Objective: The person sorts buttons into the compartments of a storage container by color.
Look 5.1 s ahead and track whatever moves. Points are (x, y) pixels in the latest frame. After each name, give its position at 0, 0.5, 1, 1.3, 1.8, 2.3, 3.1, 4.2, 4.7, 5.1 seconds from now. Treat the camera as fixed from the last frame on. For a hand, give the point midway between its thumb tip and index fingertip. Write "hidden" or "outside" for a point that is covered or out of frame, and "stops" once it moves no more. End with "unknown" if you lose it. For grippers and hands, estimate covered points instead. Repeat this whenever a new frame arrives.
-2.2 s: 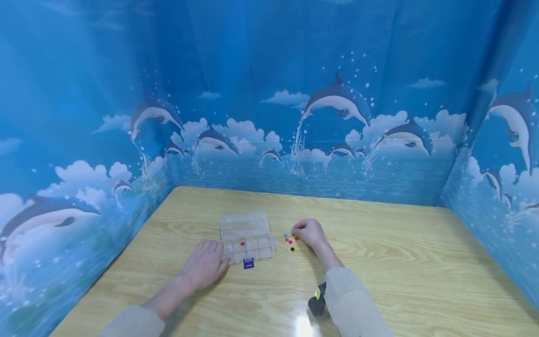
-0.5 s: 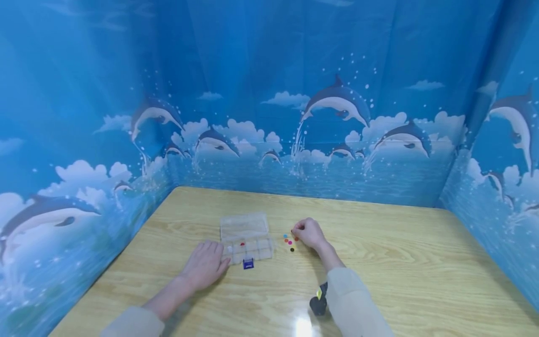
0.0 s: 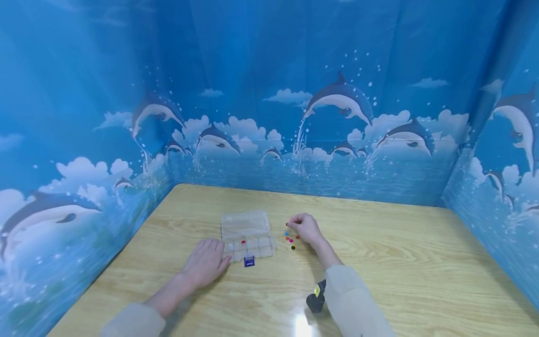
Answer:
red button: (286, 224) (276, 222) (265, 223) (256, 226) (247, 230) (242, 234) (243, 242) stops
right hand: (288, 224) (277, 223) (265, 224) (257, 226) (248, 230) (242, 235) (243, 232) (276, 223) (286, 227) (288, 234)

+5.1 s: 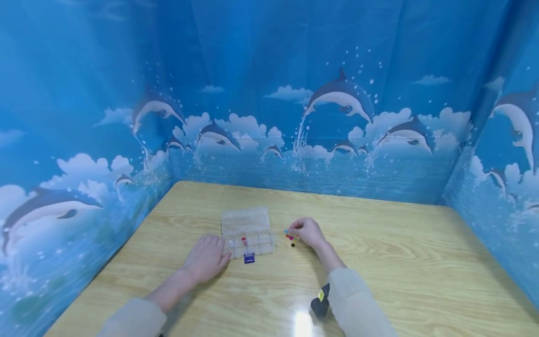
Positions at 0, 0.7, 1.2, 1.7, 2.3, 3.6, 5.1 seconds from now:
orange button: (287, 236) (287, 236) (287, 237) (287, 236) (288, 228) (259, 227) (255, 241)
right hand: (288, 232) (286, 236) (287, 238) (287, 238) (288, 228) (259, 226) (272, 225)

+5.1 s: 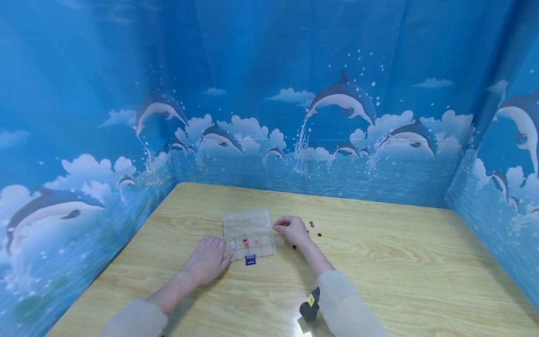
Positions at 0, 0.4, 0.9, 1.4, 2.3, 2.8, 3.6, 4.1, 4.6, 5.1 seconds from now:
orange button: (299, 237) (299, 237) (299, 237) (299, 237) (298, 237) (298, 237) (299, 235) (298, 230) (295, 228) (290, 226)
right hand: (273, 226) (285, 228) (291, 233) (296, 234) (298, 236) (299, 239) (300, 236) (299, 230) (296, 228) (291, 226)

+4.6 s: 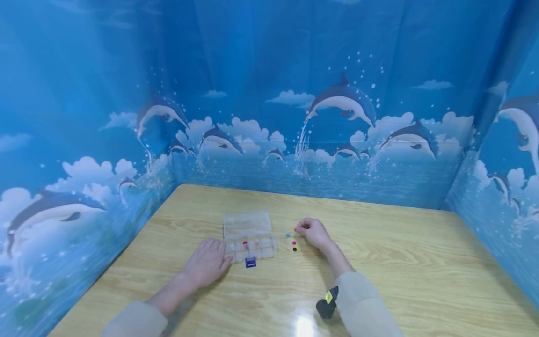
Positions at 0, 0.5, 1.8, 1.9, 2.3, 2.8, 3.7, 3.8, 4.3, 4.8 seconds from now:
orange button: (296, 229) (291, 228) (270, 228) (268, 228) (263, 231) (258, 234) (257, 240) stops
right hand: (296, 230) (291, 228) (270, 228) (269, 229) (263, 230) (258, 233) (261, 231) (263, 229) (277, 225) (289, 223)

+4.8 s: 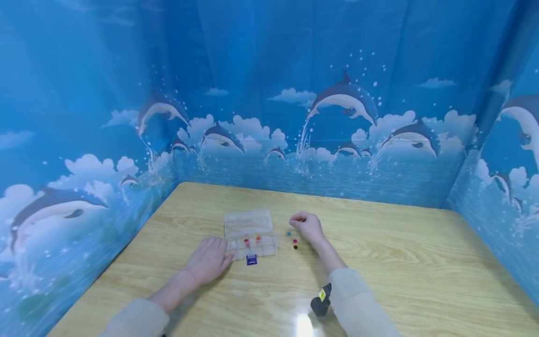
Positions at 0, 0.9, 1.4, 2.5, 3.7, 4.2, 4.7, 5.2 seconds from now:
pink button: (295, 241) (295, 241) (295, 241) (295, 241) (291, 230) (284, 228) (277, 228) (271, 229)
right hand: (290, 221) (296, 233) (294, 238) (295, 241) (291, 230) (285, 228) (278, 228) (271, 230)

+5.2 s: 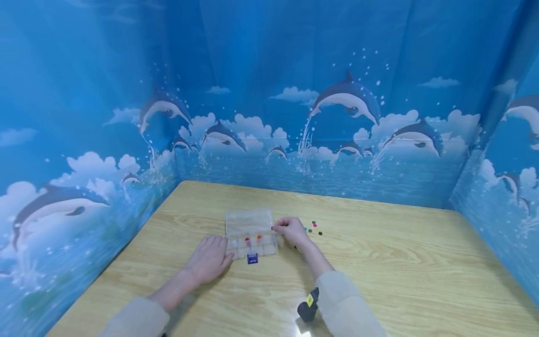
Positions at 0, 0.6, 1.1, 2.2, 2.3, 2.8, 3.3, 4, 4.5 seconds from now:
right hand: (272, 229) (269, 230) (276, 226) (310, 217) (311, 216) (315, 220) (316, 224) stops

